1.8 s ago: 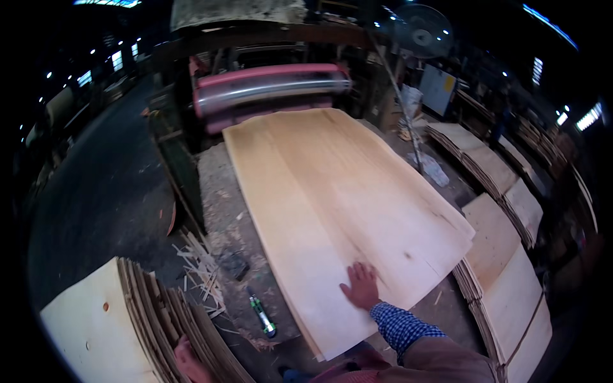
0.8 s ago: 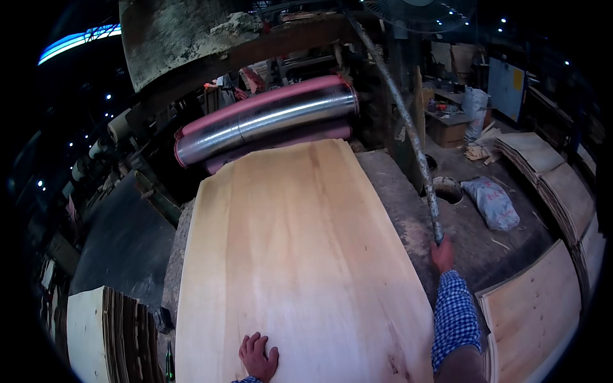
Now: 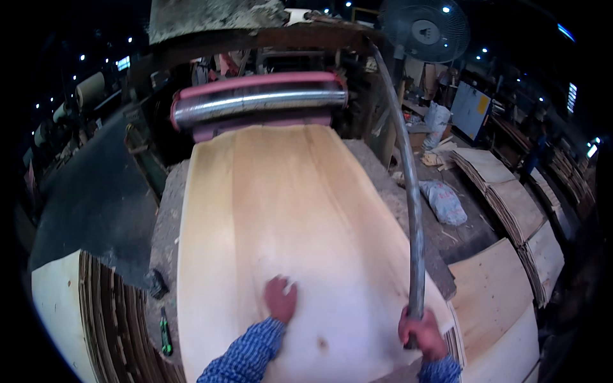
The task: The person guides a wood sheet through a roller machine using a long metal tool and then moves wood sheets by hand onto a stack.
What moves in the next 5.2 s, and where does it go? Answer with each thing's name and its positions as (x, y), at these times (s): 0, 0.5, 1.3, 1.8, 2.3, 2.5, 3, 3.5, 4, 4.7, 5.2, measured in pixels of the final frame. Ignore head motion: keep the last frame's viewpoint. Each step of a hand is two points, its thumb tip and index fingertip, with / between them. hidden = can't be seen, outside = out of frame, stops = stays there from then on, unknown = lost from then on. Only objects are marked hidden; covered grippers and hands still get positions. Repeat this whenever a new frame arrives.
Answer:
long metal scraper pole: (409, 168) (239, 330) (123, 309) (78, 219) (90, 183) (107, 179) (124, 179) (121, 176) stops
left hand: (296, 288)/(288, 280) (333, 321)/(334, 331) (219, 360)/(221, 371) (159, 260)/(158, 272) (156, 196)/(158, 203) (163, 195)/(164, 202) (167, 202)/(168, 205) (161, 204)/(160, 206) stops
right hand: (403, 325)/(405, 319) outside outside outside (154, 339)/(164, 342) (154, 291)/(162, 295) (165, 268)/(158, 279) (150, 263)/(143, 274) stops

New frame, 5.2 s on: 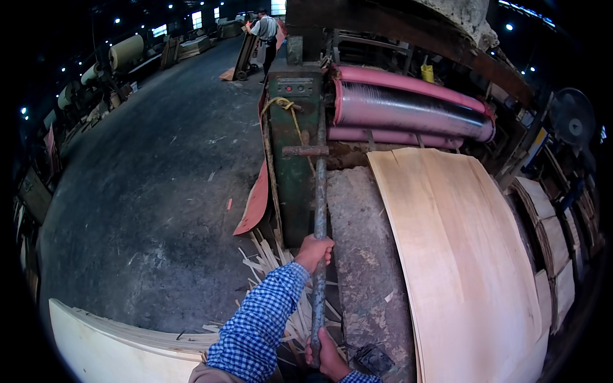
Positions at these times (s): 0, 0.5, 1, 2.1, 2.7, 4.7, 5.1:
long metal scraper pole: (320, 220) (321, 217) (351, 219) (416, 244) (420, 236) (377, 198) (366, 192)
left hand: (334, 242)/(330, 244) (332, 239)/(330, 240) (368, 243)/(366, 246) (432, 280)/(431, 280) (434, 262)/(430, 263) (393, 202)/(391, 208) (380, 188)/(378, 195)
right hand: (322, 329)/(308, 343) (321, 324)/(307, 338) (373, 329)/(360, 343) outside outside outside (396, 382)/(405, 377)

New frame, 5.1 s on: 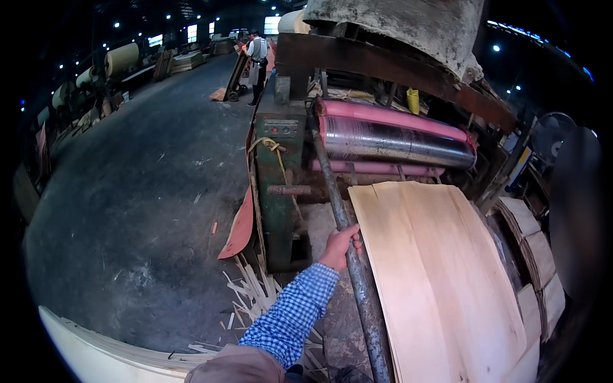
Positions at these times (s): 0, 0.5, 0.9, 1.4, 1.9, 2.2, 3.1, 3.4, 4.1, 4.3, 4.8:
long metal scraper pole: (345, 230) (341, 237) (341, 239) (337, 240) (341, 236) (342, 242) (341, 246) (376, 241) (378, 262) (380, 256) (382, 242)
left hand: (358, 225)/(356, 232) (350, 223)/(348, 228) (353, 234)/(351, 236) (344, 222)/(343, 227) (349, 216)/(347, 222) (348, 220)/(345, 226) (354, 250)/(352, 250) (388, 241)/(388, 249) (390, 269)/(389, 273) (391, 257)/(390, 261) (395, 247)/(388, 248)
right hand: outside outside outside outside/(378, 379) outside/(377, 376) outside/(376, 381) outside outside outside outside outside

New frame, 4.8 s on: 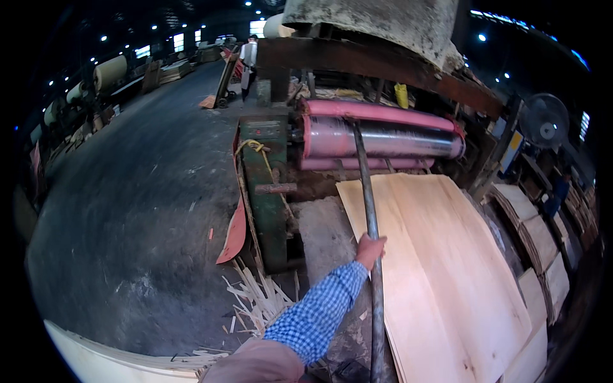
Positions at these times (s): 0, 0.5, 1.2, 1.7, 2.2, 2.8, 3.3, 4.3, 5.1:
long metal scraper pole: (374, 235) (350, 247) (326, 242) (303, 226) (296, 226) (300, 225) (310, 237) (298, 232) (297, 232)
left hand: (387, 239)/(380, 241) (362, 257)/(364, 260) (344, 252)/(342, 251) (315, 235)/(314, 235) (308, 234)/(307, 234) (308, 231)/(307, 230) (323, 249)/(322, 248) (309, 248)/(306, 248) (309, 243)/(307, 244)
right hand: outside outside (356, 356)/(355, 365) (316, 344)/(311, 354) (303, 344)/(299, 355) (300, 349)/(300, 354) (330, 356)/(326, 358) (309, 348)/(300, 353) (310, 347)/(299, 348)

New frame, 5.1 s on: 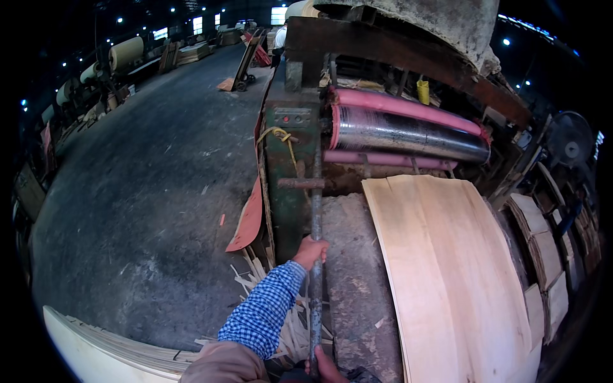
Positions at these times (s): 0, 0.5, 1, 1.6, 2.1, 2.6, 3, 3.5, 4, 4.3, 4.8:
long metal scraper pole: (316, 230) (363, 246) (401, 244) (409, 258) (423, 234) (420, 234) (417, 238) (431, 241) (414, 263) (409, 249) (403, 261)
left hand: (329, 242)/(327, 243) (379, 256)/(379, 260) (409, 239)/(410, 242) (421, 272)/(419, 276) (430, 229)/(431, 236) (428, 231)/(424, 238) (427, 250)/(424, 255) (436, 242)/(436, 249) (422, 271)/(419, 271) (419, 254)/(416, 255) (413, 273)/(412, 270)
right hand: (320, 350)/(309, 350) (396, 376)/(398, 376) outside outside outside (409, 382)/(416, 382) outside outside outside outside outside

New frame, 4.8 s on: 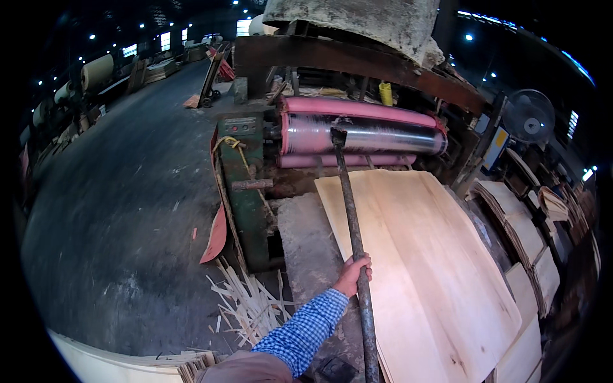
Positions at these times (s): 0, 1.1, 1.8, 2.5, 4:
long metal scraper pole: (357, 249) (318, 244) (291, 218) (284, 210) (280, 212)
left hand: (369, 259)/(368, 257) (331, 239)/(331, 245) (300, 225)/(297, 227) (291, 220)/(287, 220) (288, 220)/(281, 219)
right hand: outside outside (321, 353)/(327, 365) (300, 354)/(307, 362) (295, 356)/(298, 361)

